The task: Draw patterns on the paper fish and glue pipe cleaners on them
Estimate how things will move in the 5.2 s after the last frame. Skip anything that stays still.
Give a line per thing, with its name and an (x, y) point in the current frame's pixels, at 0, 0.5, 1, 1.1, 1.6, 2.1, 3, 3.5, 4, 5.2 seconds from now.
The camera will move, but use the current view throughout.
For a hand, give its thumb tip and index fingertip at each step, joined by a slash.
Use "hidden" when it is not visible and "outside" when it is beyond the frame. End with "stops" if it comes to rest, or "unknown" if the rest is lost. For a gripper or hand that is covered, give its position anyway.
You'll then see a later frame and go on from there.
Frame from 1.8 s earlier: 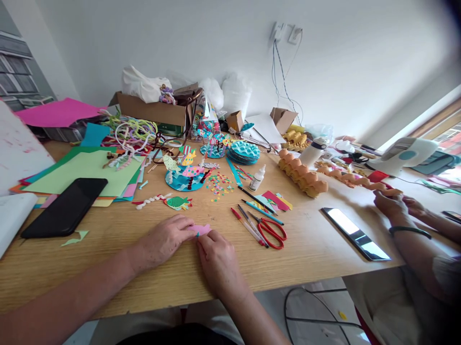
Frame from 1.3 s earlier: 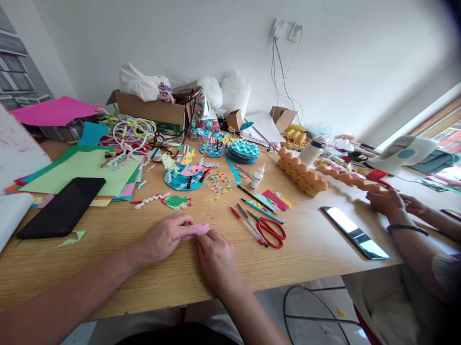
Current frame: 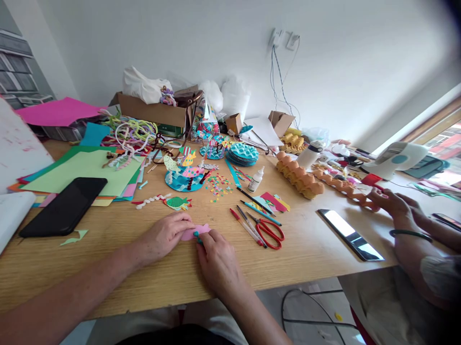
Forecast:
pink paper fish: (194, 232) (187, 235) (169, 238) (160, 239) (113, 231) (99, 227) (111, 220) (113, 221) (113, 221) hidden
teal coiled pipe cleaner: (197, 237) (198, 243) (182, 239) (174, 238) (128, 230) (133, 237) stops
left hand: (187, 226)/(201, 232) (176, 215)/(190, 219) unknown
right hand: (201, 244)/(197, 245) (204, 252)/(198, 247) (190, 243)/(184, 243) (182, 240)/(176, 241) (137, 232)/(133, 232) (141, 228)/(143, 227) (176, 256)/(171, 264) (179, 259)/(174, 268) (183, 260)/(177, 267) (273, 234)/(265, 233)

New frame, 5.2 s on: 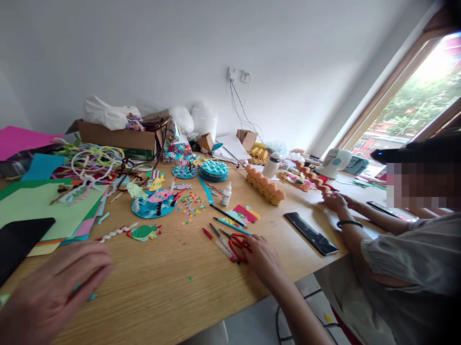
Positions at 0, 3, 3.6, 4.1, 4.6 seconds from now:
red-handled scissors: (237, 244) (267, 224) stops
black pencil: (227, 215) (221, 211) (220, 201) (210, 229) (211, 232)
black-capped clear pen: (223, 242) (223, 242) (223, 242) (223, 242) (222, 227)
right hand: (246, 247)/(240, 248) (229, 223)/(229, 225) (232, 205)/(225, 206) (218, 250)/(206, 254) (222, 245)/(226, 233)

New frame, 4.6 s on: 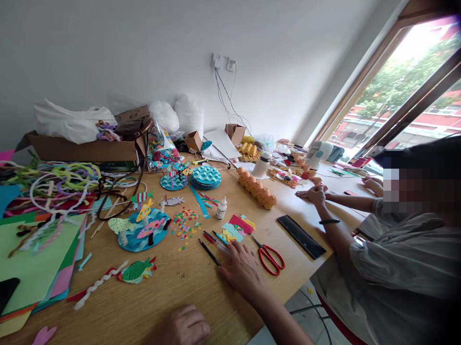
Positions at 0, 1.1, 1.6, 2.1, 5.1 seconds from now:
black pencil: (209, 252) (228, 229) (226, 233) (235, 245) (235, 245)
teal pencil: (223, 241) (231, 229) (230, 235) (236, 242) (236, 242)
red-capped pen: (214, 242) (224, 233) (222, 242) (207, 247) (221, 242)
black-capped clear pen: (219, 240) (227, 231) (227, 235) (238, 245) hidden
white coiled pipe cleaner: (100, 284) (100, 284) hidden hidden (165, 279)
right hand: (222, 267)/(224, 251) (241, 238)/(237, 240) (231, 242)/(228, 238) (205, 265)/(197, 270) (169, 280)/(166, 288)

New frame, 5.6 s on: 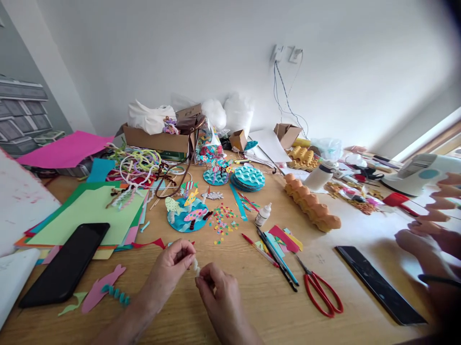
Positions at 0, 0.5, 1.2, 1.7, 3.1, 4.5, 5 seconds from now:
white coiled pipe cleaner: (195, 266) (213, 267) (222, 264) (219, 275) (227, 271) (241, 261) (217, 292)
green paper fish: (180, 246) (182, 246) (175, 242) (186, 277) (188, 279) (205, 252) (208, 271)
right hand: (200, 278)/(196, 284) (219, 276)/(216, 284) (224, 274)/(222, 282) (225, 280)/(219, 285) (226, 279)/(227, 284) (210, 258)/(217, 266) (217, 284)/(208, 286)

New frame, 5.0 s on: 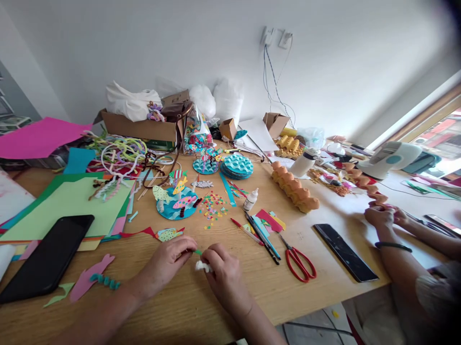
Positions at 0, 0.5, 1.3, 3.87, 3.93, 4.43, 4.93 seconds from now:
white coiled pipe cleaner: (202, 266) (212, 252) (227, 254) stops
green paper fish: (197, 253) (192, 261) (194, 260) (192, 255) (192, 255) (193, 258) (193, 259)
white glue bottle: (251, 199) (251, 199) (251, 199) (237, 235) (240, 235) (216, 245) (214, 241)
left hand: (188, 247)/(196, 253) (176, 260)/(193, 263) (183, 273)/(197, 265) (206, 271)/(212, 268) (196, 276)/(205, 276) (174, 270)/(195, 264) (176, 271)/(195, 267)
right hand: (206, 264)/(198, 267) (214, 257)/(211, 262) (247, 204)/(248, 199) (240, 239)/(239, 233) (238, 238)/(241, 232) (207, 249)/(213, 249) (206, 246)/(213, 247)

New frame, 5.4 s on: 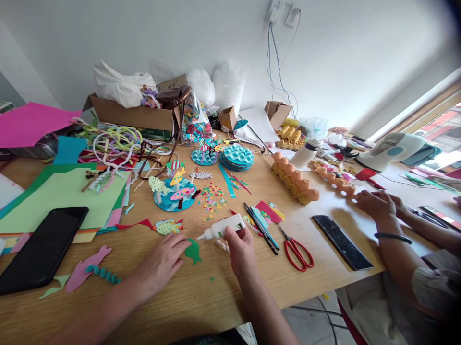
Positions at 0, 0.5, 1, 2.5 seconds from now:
green paper fish: (192, 250) (195, 257) (165, 223) (186, 245)
white glue bottle: (223, 228) (233, 226) stops
left hand: (176, 254)/(193, 247) (193, 257)/(192, 253) (167, 224)/(175, 210) (190, 254)/(176, 248)
right hand: (224, 226)/(227, 226) (242, 222)/(239, 221) (244, 223)/(240, 222) (245, 223)/(242, 223)

